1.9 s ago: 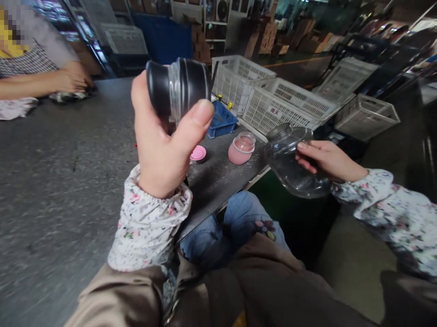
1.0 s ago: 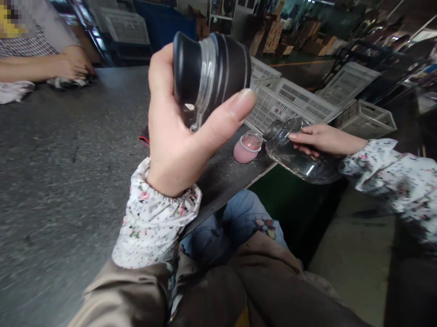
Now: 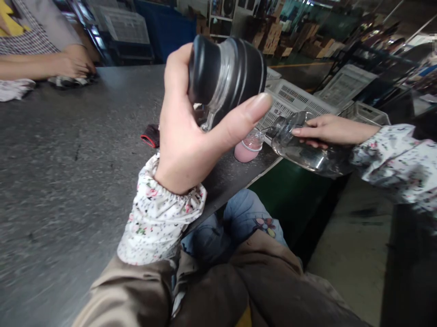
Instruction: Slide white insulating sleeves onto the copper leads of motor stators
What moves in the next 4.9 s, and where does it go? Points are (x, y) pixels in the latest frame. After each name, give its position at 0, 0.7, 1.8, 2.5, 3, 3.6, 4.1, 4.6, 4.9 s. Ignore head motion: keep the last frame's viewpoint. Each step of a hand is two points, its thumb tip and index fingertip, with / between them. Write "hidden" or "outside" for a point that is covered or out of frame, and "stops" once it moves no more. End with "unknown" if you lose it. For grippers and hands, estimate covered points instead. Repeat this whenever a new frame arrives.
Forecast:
black bottle lid: (228, 80) (225, 80) (224, 83) (230, 86) (247, 99) (277, 160) (285, 176) (292, 198) (315, 238)
large clear water bottle: (309, 144) (311, 143) (312, 140) (312, 142) (303, 147) (297, 186) (300, 197) (301, 224) (307, 258)
left hand: (271, 101)/(221, 59) (278, 97)/(221, 57) (273, 111)/(214, 58) (293, 106)/(228, 63) (283, 120)/(242, 83) (298, 182)/(279, 142) (299, 203)/(290, 156) (293, 233)/(313, 180) (297, 231)/(338, 210)
right hand: (286, 134)/(305, 141) (290, 134)/(309, 139) (283, 131)/(307, 138) (284, 133)/(305, 138) (302, 131)/(307, 147) (297, 200)/(292, 202) (314, 221)/(297, 219) (330, 240)/(297, 233) (368, 282)/(315, 262)

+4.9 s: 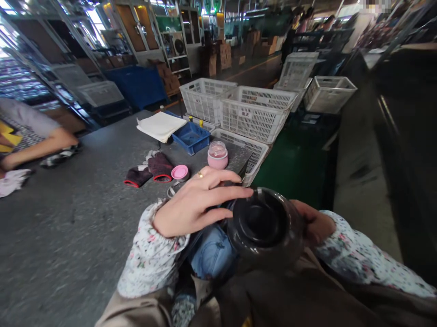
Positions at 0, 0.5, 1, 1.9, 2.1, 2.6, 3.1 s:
black bottle lid: (259, 219) (273, 192) (263, 197) (241, 206) (241, 200) (242, 192) (239, 216)
large clear water bottle: (269, 238) (271, 220) (268, 221) (262, 223) (258, 226) (255, 218) (256, 232)
left hand: (235, 219)/(254, 191) (238, 198)/(205, 131) (236, 191)/(194, 128) (251, 233)/(248, 160) (244, 240)/(247, 160) (251, 221)/(236, 151) (232, 265)/(249, 166)

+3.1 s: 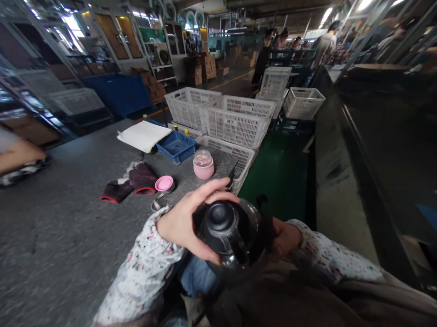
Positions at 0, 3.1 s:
pink cup lid with strap: (164, 183) (196, 175)
left hand: (216, 282)/(228, 178) (203, 190)/(193, 168)
right hand: (278, 259)/(261, 258) (245, 210)/(239, 196)

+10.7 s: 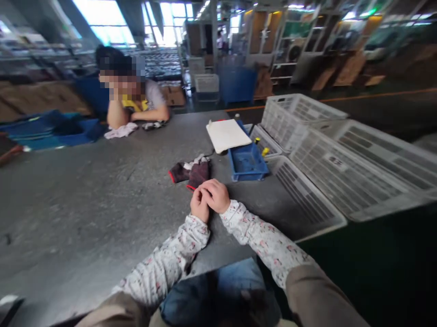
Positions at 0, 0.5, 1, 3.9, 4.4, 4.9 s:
right hand: (202, 190)/(198, 191) (209, 187)/(207, 187) (211, 181)/(213, 178) unknown

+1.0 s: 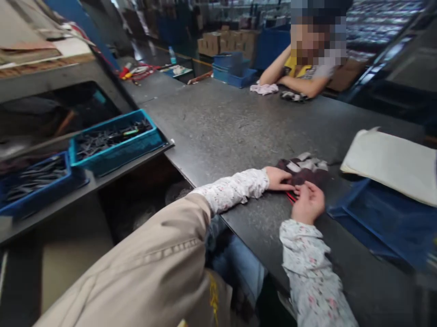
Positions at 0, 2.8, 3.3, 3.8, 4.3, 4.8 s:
left hand: (289, 187)/(282, 183) (291, 185)/(293, 177) (289, 182)/(283, 179) (288, 182)/(286, 176) (288, 180)/(284, 177) (287, 182)/(285, 182)

